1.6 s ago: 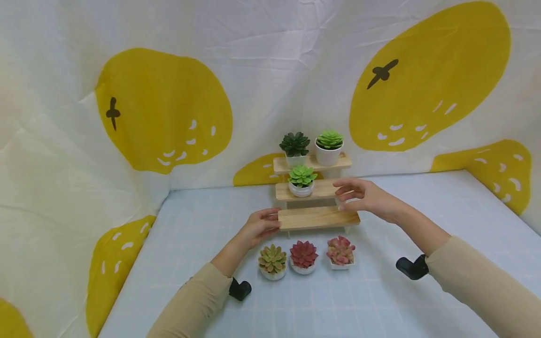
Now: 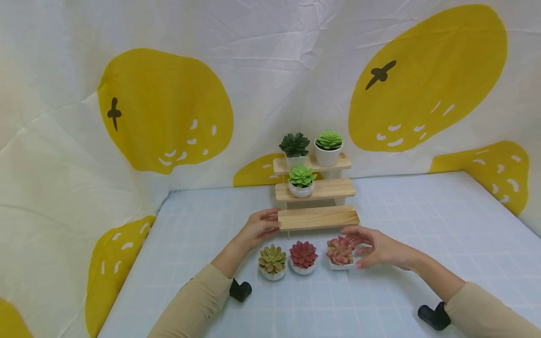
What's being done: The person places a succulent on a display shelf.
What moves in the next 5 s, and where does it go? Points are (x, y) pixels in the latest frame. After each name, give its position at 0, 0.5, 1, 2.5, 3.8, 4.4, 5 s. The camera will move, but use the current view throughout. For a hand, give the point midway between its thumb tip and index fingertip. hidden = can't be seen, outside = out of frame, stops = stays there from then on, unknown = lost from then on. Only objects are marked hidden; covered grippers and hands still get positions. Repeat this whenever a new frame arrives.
pink succulent in square white pot: (341, 253) (341, 253) (341, 253) (339, 201) (333, 178) stops
right hand: (350, 249) (346, 254) (343, 256) (342, 202) (337, 179) (339, 176) (353, 177)

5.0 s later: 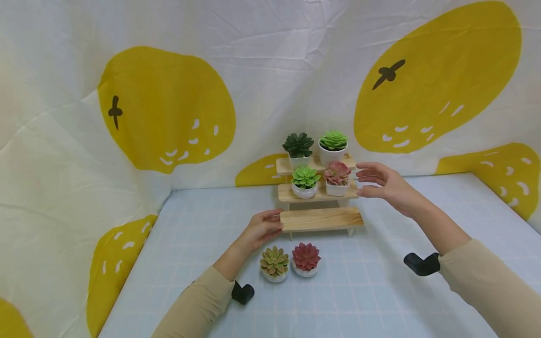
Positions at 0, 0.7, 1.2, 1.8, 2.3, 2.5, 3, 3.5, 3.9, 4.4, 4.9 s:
dark red succulent in round white pot: (306, 259) (306, 259) (306, 259) (306, 259) (306, 259) (305, 259) (305, 259) (306, 258) (305, 257) (305, 254) (307, 243)
right hand: (358, 179) (353, 216) (334, 246) (320, 255) (310, 260) (306, 261) (306, 264) (306, 263) (305, 261) (305, 258) (307, 246)

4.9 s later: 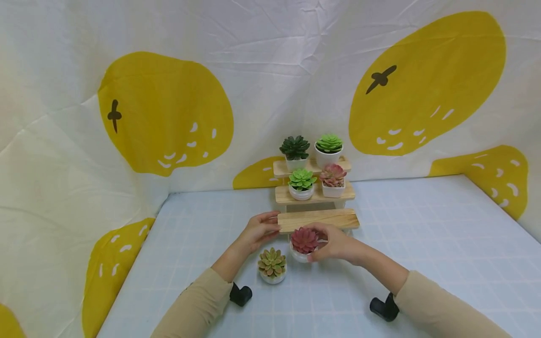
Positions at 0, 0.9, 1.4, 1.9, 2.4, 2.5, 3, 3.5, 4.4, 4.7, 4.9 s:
dark red succulent in round white pot: (304, 244) (306, 223) (304, 218) stops
right hand: (304, 247) (306, 224) (304, 220) (303, 218) (303, 216) (303, 216) (311, 220) (316, 232) (287, 263) (278, 266) (274, 267)

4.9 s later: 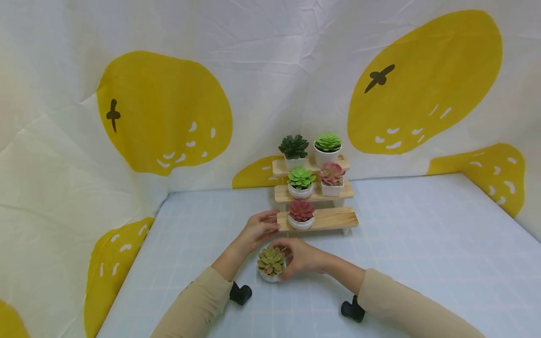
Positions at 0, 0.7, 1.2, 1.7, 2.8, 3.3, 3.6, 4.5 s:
olive-yellow succulent in round white pot: (270, 264) (269, 263) (271, 260) (282, 257) (310, 250) (322, 240) (328, 235) (336, 219)
right hand: (273, 266) (269, 268) (271, 265) (281, 262) (308, 254) (321, 243) (326, 236) (335, 221)

